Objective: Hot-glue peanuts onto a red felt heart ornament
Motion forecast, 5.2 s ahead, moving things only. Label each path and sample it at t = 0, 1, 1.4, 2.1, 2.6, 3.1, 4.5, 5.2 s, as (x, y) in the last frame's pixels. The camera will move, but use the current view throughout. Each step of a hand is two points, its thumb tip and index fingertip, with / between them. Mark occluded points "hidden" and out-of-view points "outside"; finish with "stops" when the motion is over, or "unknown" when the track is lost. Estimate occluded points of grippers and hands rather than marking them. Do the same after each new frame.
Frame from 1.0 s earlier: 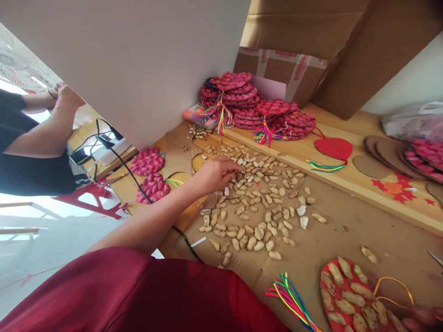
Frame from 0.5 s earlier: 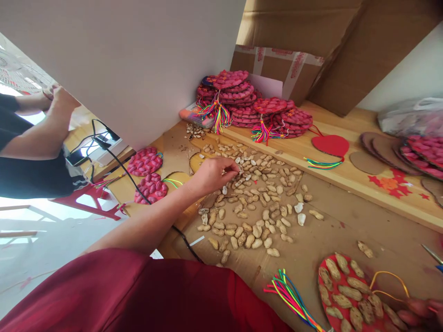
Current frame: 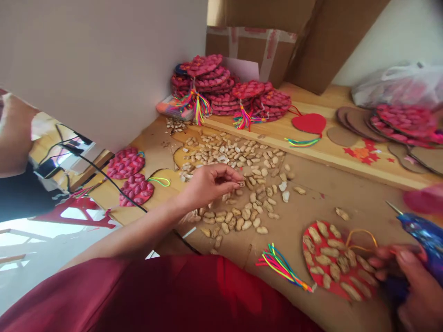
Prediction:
blue hot glue gun: (428, 242) outside (442, 257) (425, 243) (431, 247) (429, 245) outside outside
small peanut shell piece: (242, 184) (277, 219) (286, 223) hidden hidden hidden hidden hidden
left hand: (239, 185)/(238, 181) (274, 217)/(276, 219) (284, 223)/(279, 221) (335, 291)/(328, 288) (338, 289)/(327, 283) (321, 281)/(308, 280) outside/(311, 314) outside
right hand: (388, 231)/(379, 239) (393, 247)/(394, 249) (395, 246)/(392, 245) (386, 240)/(381, 238) (389, 241)/(383, 242) (385, 238)/(380, 239) outside/(386, 324) outside

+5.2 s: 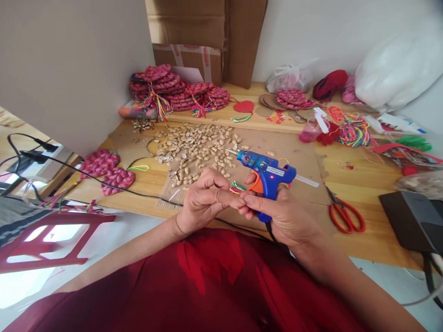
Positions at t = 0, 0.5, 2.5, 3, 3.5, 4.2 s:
blue hot glue gun: (269, 172) (270, 170) hidden (295, 174) (304, 180) (313, 179)
left hand: (237, 205)/(242, 205) (231, 193)/(236, 189) (241, 203)/(257, 186) (201, 164)/(203, 156) (189, 163)/(192, 150) (200, 160)/(197, 161)

